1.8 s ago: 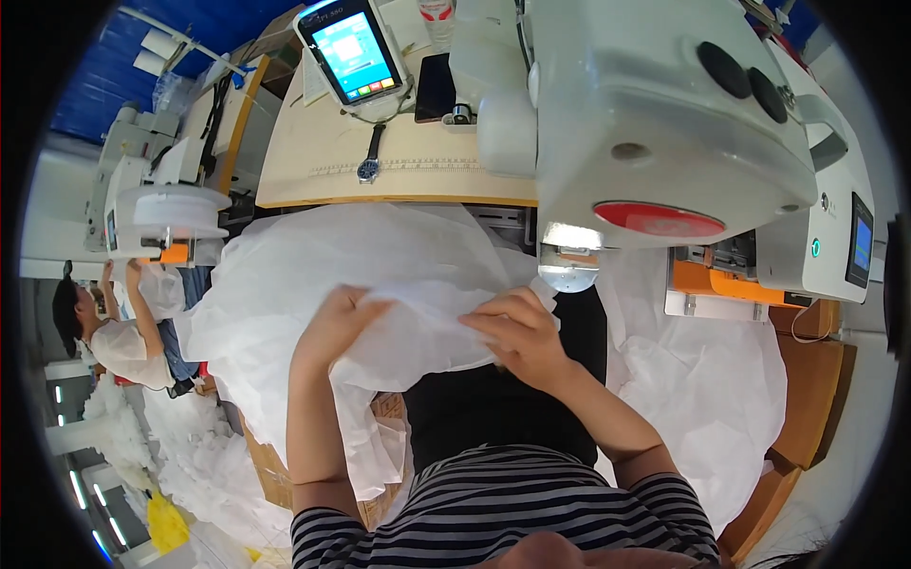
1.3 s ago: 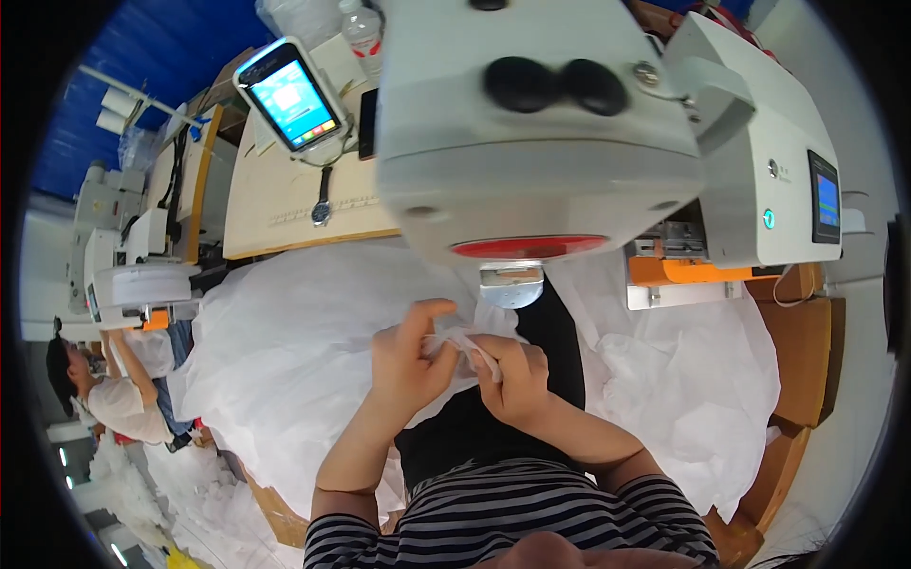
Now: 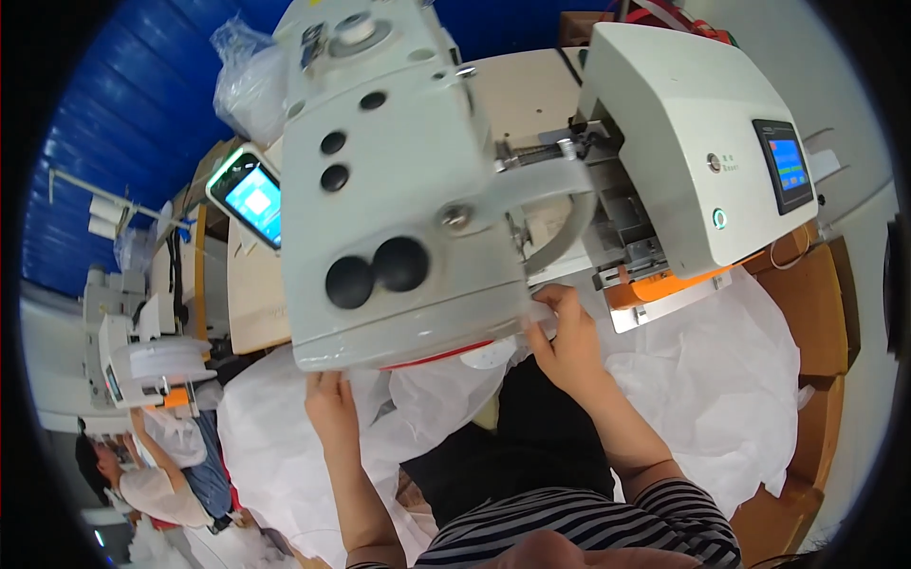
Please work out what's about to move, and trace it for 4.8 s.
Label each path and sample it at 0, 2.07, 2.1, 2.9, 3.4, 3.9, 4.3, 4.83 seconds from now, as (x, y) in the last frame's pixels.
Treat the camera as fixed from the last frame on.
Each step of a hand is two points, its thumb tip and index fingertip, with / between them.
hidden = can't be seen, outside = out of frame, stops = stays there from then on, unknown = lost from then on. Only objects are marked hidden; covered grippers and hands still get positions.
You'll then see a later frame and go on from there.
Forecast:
sheer white fabric piece: (420, 398) (468, 398) (475, 399) (498, 369) (476, 370) (459, 367) (439, 369) (502, 357)
left hand: (342, 378)/(342, 369) (345, 407)/(338, 390) (342, 408)/(334, 390) (403, 355)/(411, 350) (430, 343)/(425, 341) (386, 356)/(382, 345) (345, 378)/(343, 358) (379, 357)/(382, 328)
right hand: (524, 322)/(541, 298) (537, 330)/(548, 317) (540, 331)/(552, 316) (651, 294)/(656, 287) (579, 293)/(590, 286) (556, 293)/(560, 288) (522, 299)/(534, 286) (605, 309)/(605, 307)

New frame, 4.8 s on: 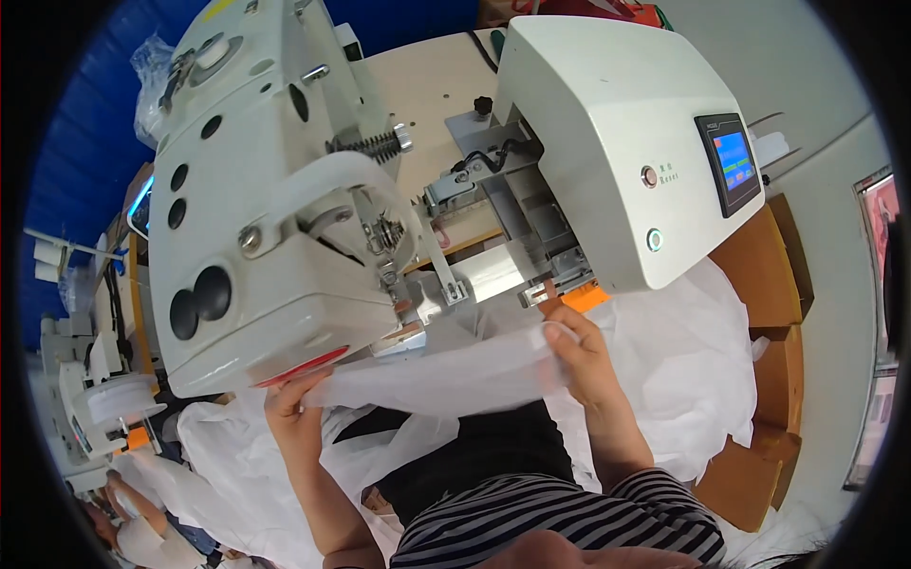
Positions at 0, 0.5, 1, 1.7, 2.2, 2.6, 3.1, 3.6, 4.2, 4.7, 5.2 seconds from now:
sheer white fabric piece: (441, 381) (471, 343) (454, 309) (540, 289) (545, 330) (596, 394) (628, 360) (628, 360) (628, 360) hidden hidden
sheer white fabric piece: hidden hidden (261, 491) (280, 448) (279, 440) (302, 449) (351, 413) (339, 426) (410, 414) (409, 408) (397, 412)
left hand: (319, 393)/(316, 367) (355, 332)/(351, 317) (232, 530)/(224, 546) (316, 487)/(294, 492) (242, 493)/(238, 502) (360, 448)/(364, 453) (425, 467)/(412, 441) (395, 432)/(385, 409) (377, 365)/(368, 356) (370, 358)/(365, 353) (321, 403)/(316, 394)
right hand: (542, 331)/(543, 328) (583, 258)/(598, 244) (588, 225)/(602, 214) (636, 260)/(650, 248) (620, 327)/(632, 310) (513, 380)/(510, 351) (398, 426)/(396, 421) (414, 395)/(403, 386) (476, 318)/(477, 322) (477, 292)/(491, 277) (472, 291)/(481, 264)

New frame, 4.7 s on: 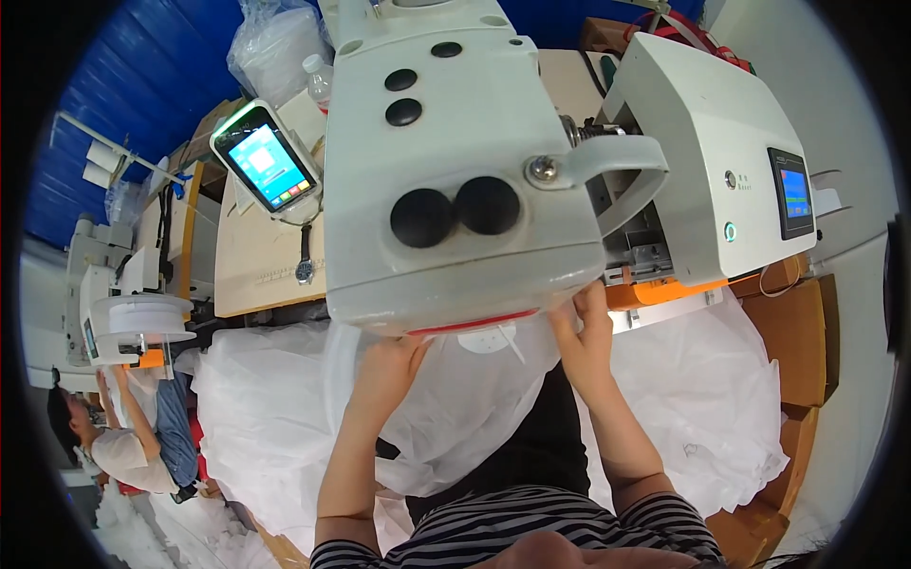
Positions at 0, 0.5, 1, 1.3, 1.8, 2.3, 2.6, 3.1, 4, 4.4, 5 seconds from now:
sheer white fabric piece: (448, 398) (434, 400) (451, 368) (515, 349) (443, 350) (436, 379) (435, 377) (468, 377) (452, 355) (451, 357) (437, 348)
left hand: (420, 342)/(416, 336) (353, 375)/(351, 365) (320, 351)/(326, 329) (400, 323)/(412, 309) (354, 324)/(348, 324) (375, 369)/(377, 359) (344, 378)/(344, 371) (336, 346)/(344, 329) (409, 311)/(402, 304) (394, 328)/(390, 330) (332, 325)/(331, 309)
right hand: (545, 300)/(560, 289) (542, 298)/(558, 273) (571, 303)/(578, 286) (638, 287)/(642, 284) (636, 271)/(651, 260) (533, 296)/(536, 275) (544, 305)/(545, 293) (565, 321)/(569, 311) (601, 255)/(613, 237) (576, 249)/(584, 234) (533, 257)/(539, 242)

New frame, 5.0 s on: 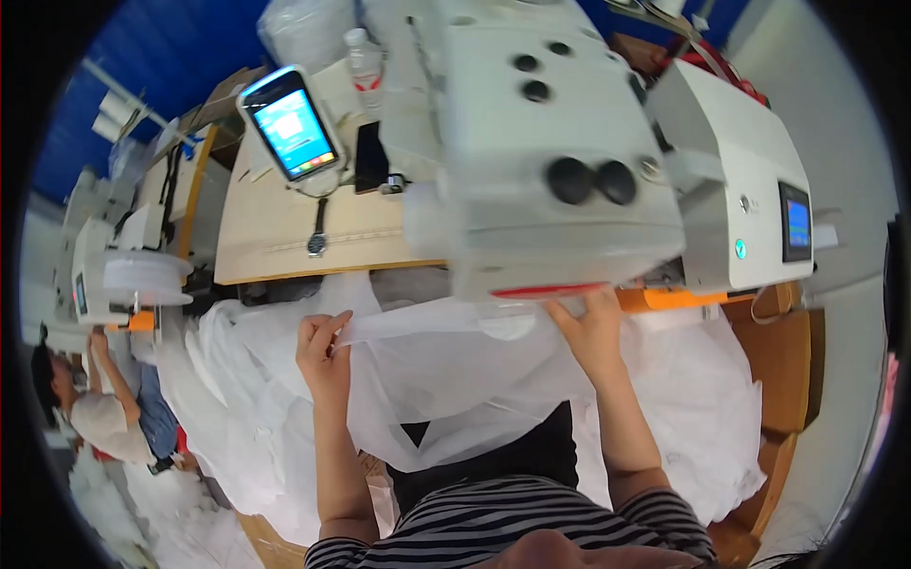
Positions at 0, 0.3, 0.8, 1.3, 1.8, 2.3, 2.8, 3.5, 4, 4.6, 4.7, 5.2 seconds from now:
sheer white fabric piece: (455, 370) (500, 372) (505, 342) (470, 323) (491, 324) (522, 330) (658, 417) hidden hidden hidden hidden hidden
sheer white fabric piece: hidden hidden hidden (229, 411) (250, 369) (272, 380) (351, 383) (365, 350) (442, 335) (419, 343) (416, 344) (402, 349)
left hand: (343, 332)/(344, 316) (386, 342)/(402, 326) (447, 295)/(449, 286) (219, 437)/(195, 437) (370, 372)/(366, 364) (276, 440)/(268, 442) (542, 431)/(539, 414) (400, 406)/(400, 378) (411, 314)/(411, 310) (365, 324)/(365, 312) (360, 315)/(361, 301) (313, 346)/(317, 328)
right hand: (560, 289)/(569, 275) (620, 324)/(619, 316) (651, 297)/(660, 289) (667, 269)/(677, 267) (683, 288)/(682, 307) (581, 361)/(582, 345) (678, 378)/(673, 366) (455, 406)/(452, 386) (536, 297)/(544, 279) (533, 276)/(538, 263) (536, 275)/(541, 262) (535, 288)/(541, 278)

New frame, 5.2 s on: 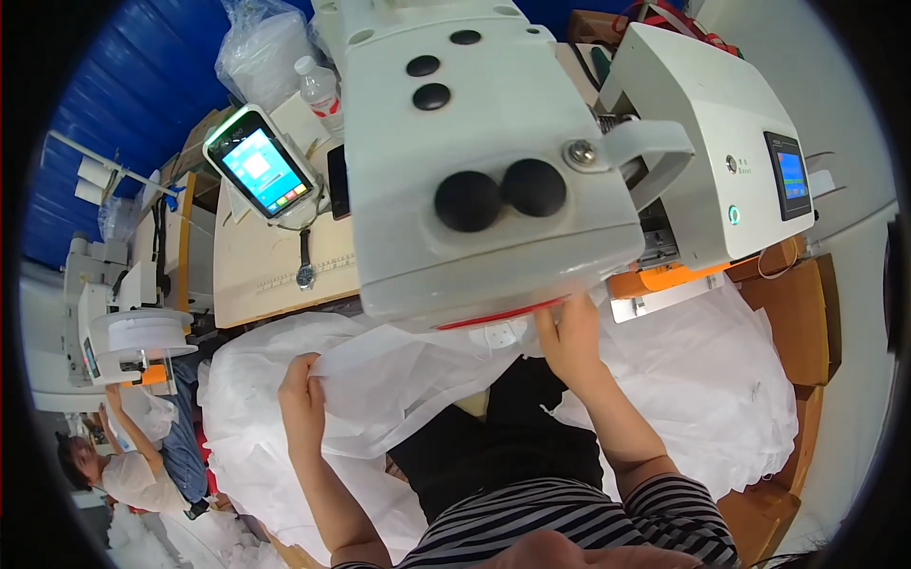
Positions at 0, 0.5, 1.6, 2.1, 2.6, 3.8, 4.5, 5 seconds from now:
sheer white fabric piece: (406, 377) (512, 317) (417, 372) (374, 402) (489, 360) (402, 345) (381, 333) (511, 293)
left hand: (321, 383)/(322, 365) (366, 334)/(380, 308) (424, 358)/(420, 352) (338, 351)/(335, 344) (359, 347)/(371, 333) (419, 374)/(397, 368) (341, 354)/(337, 346) (381, 310)/(388, 293)
right hand: (532, 299)/(536, 288) (605, 306)/(607, 298) (567, 285)/(571, 264) (551, 269)/(559, 246) (614, 318)/(617, 318) (534, 248)/(538, 234) (516, 266)/(521, 255) (618, 280)/(619, 278)

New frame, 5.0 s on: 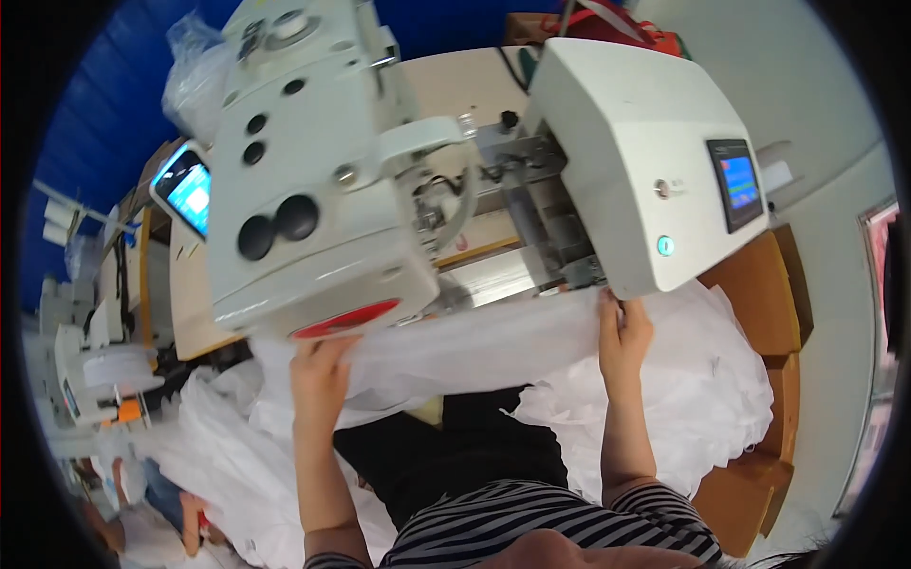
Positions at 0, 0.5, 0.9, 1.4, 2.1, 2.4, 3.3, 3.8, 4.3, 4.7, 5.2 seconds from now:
sheer white fabric piece: (463, 356) (338, 415) (383, 326) (466, 297) (610, 429) (610, 429) hidden hidden hidden hidden hidden
sheer white fabric piece: hidden (220, 492) (205, 495) (246, 452) (263, 464) (245, 469) (307, 463) (371, 457) (317, 453) (429, 411) (395, 442)
left hand: (328, 364)/(333, 348) (328, 349)/(308, 329) (284, 438)/(274, 434) (261, 501)/(255, 510) (426, 475)/(411, 459) (359, 472)/(355, 452) (357, 368)/(354, 364) (324, 377)/(323, 368) (280, 387)/(279, 377) (380, 415)/(386, 392) (331, 382)/(328, 376)
right hand: (587, 311)/(588, 307) (514, 321)/(531, 280) (492, 347)/(498, 315) (601, 252)/(595, 238) (371, 442)/(359, 420) (386, 415)/(391, 417) (478, 330)/(479, 340) (423, 335)/(440, 304) (460, 326)/(460, 306) (570, 323)/(572, 322) (586, 296)/(588, 278)

